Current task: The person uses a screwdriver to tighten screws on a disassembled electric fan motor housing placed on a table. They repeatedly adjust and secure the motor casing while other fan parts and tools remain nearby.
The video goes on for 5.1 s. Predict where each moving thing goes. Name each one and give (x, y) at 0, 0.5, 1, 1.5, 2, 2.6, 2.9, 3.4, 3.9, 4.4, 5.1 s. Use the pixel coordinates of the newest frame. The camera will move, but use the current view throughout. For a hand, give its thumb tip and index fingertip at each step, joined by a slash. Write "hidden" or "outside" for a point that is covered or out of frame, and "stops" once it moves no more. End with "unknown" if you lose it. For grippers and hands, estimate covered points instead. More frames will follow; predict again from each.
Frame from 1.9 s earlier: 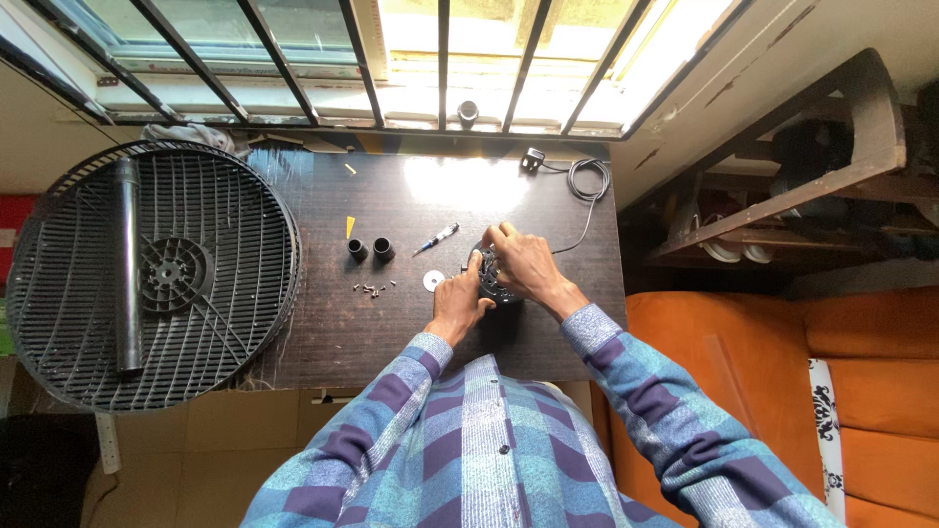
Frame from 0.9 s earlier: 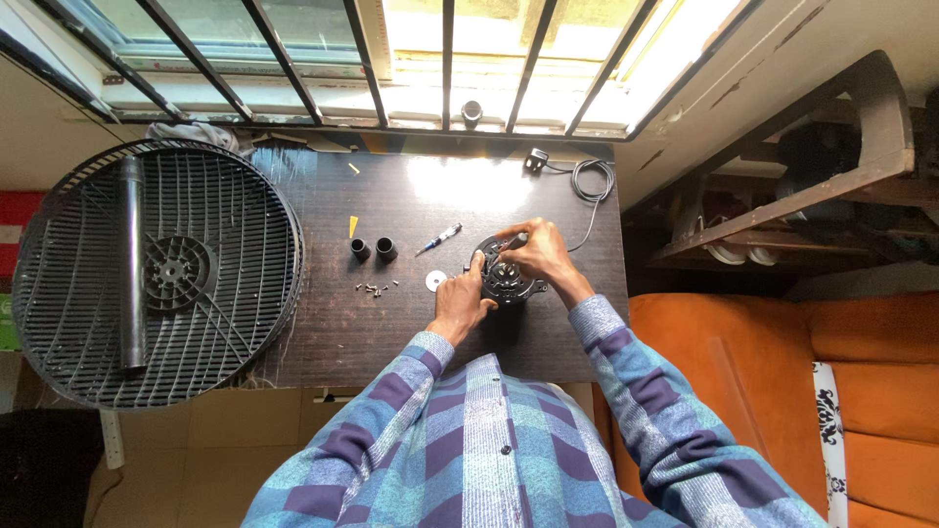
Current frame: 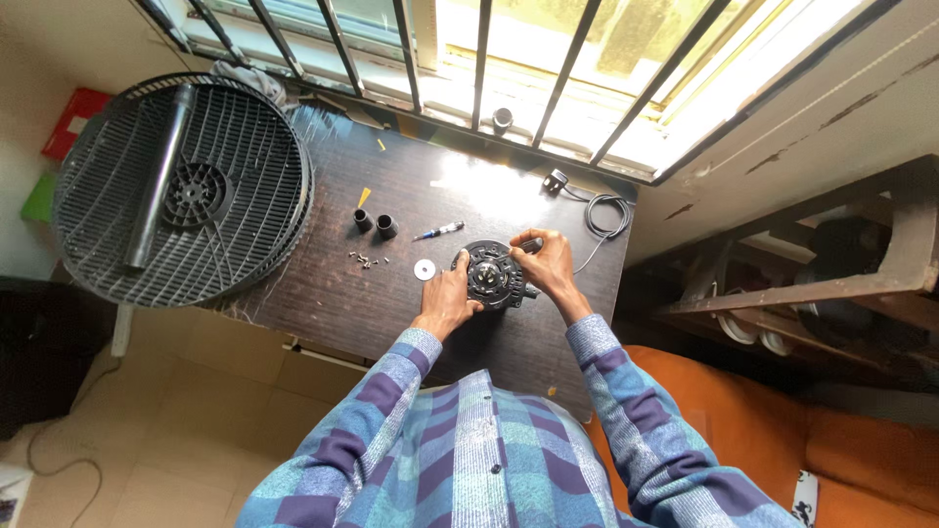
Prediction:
black fan motor housing: (491, 276) (493, 278) (501, 280) (508, 289) (504, 285) stops
black-handled screwdriver: (527, 246) (524, 247) (534, 248) (516, 255) (526, 254) (537, 254) (540, 276) (540, 274) (536, 276) (524, 278) (526, 272)
left hand: (480, 308)/(459, 248) (484, 309)/(462, 249) (489, 308)/(468, 248) (496, 287)/(490, 256) stops
right hand: (515, 249)/(514, 241) (510, 249)/(511, 243) (517, 247)/(521, 242) (511, 256)/(509, 247) (503, 257)/(503, 237) (518, 251)/(522, 245) (523, 273)/(525, 269) (523, 273)/(526, 266) (520, 276)/(531, 265) (508, 273)/(523, 268) (511, 268)/(526, 270)

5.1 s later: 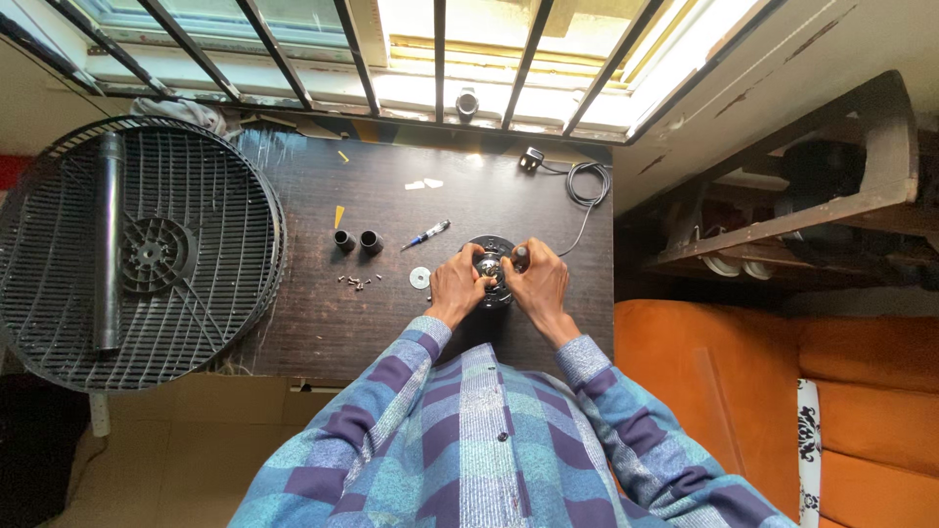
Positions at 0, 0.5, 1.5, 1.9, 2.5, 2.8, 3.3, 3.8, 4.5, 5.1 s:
black-handled screwdriver: (518, 258) (578, 268) hidden hidden hidden (553, 275) stops
left hand: (494, 280)/(479, 253) (488, 276)/(472, 264) (471, 301)/(461, 291) (482, 316)/(452, 297) (445, 313)/(431, 297) (399, 314)/(381, 299) (346, 343)/(331, 306) (341, 349)/(327, 308) (353, 347)/(330, 307) (343, 353)/(327, 308)
right hand: (506, 259)/(521, 258) (563, 259)/(571, 268) (526, 264)/(526, 239) (523, 269)/(518, 254) (513, 277)/(521, 270) (432, 285)/(433, 283) (359, 287)/(362, 284) (338, 279)/(340, 277) stops

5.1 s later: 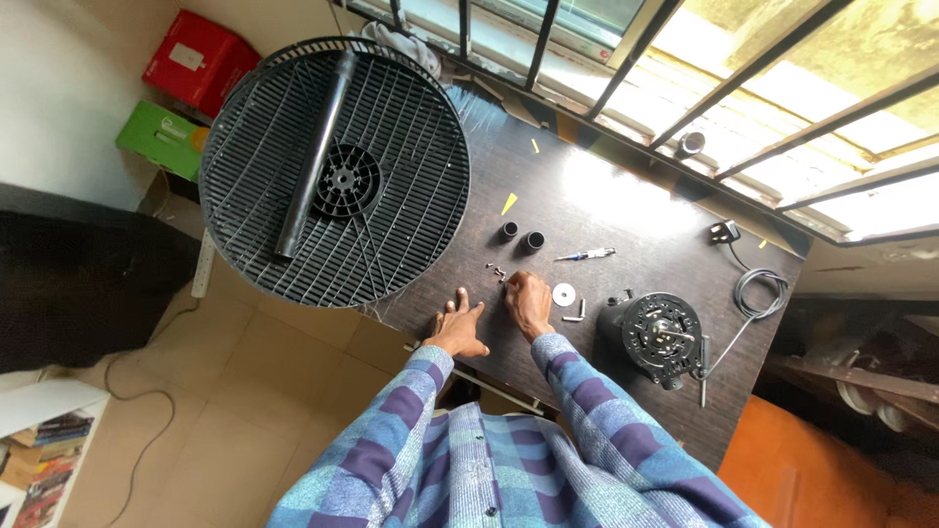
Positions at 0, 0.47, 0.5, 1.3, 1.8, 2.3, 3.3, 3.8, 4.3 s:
small metal screw: (505, 283) (546, 291) (555, 295) (684, 371) (724, 385) (702, 379) hidden hidden hidden
left hand: (484, 354)/(480, 302) (496, 336)/(489, 303) (502, 330)/(494, 302) (674, 362)/(672, 370) (717, 380)/(714, 378) (681, 388)/(700, 383) stops
right hand: (511, 285)/(512, 283) (551, 291)/(546, 292) (559, 296)/(554, 297) (702, 379)/(696, 372) (740, 393)/(732, 390) (737, 385)/(737, 382) (720, 375)/(723, 384) (745, 373)/(729, 394) (715, 385)/(729, 387)

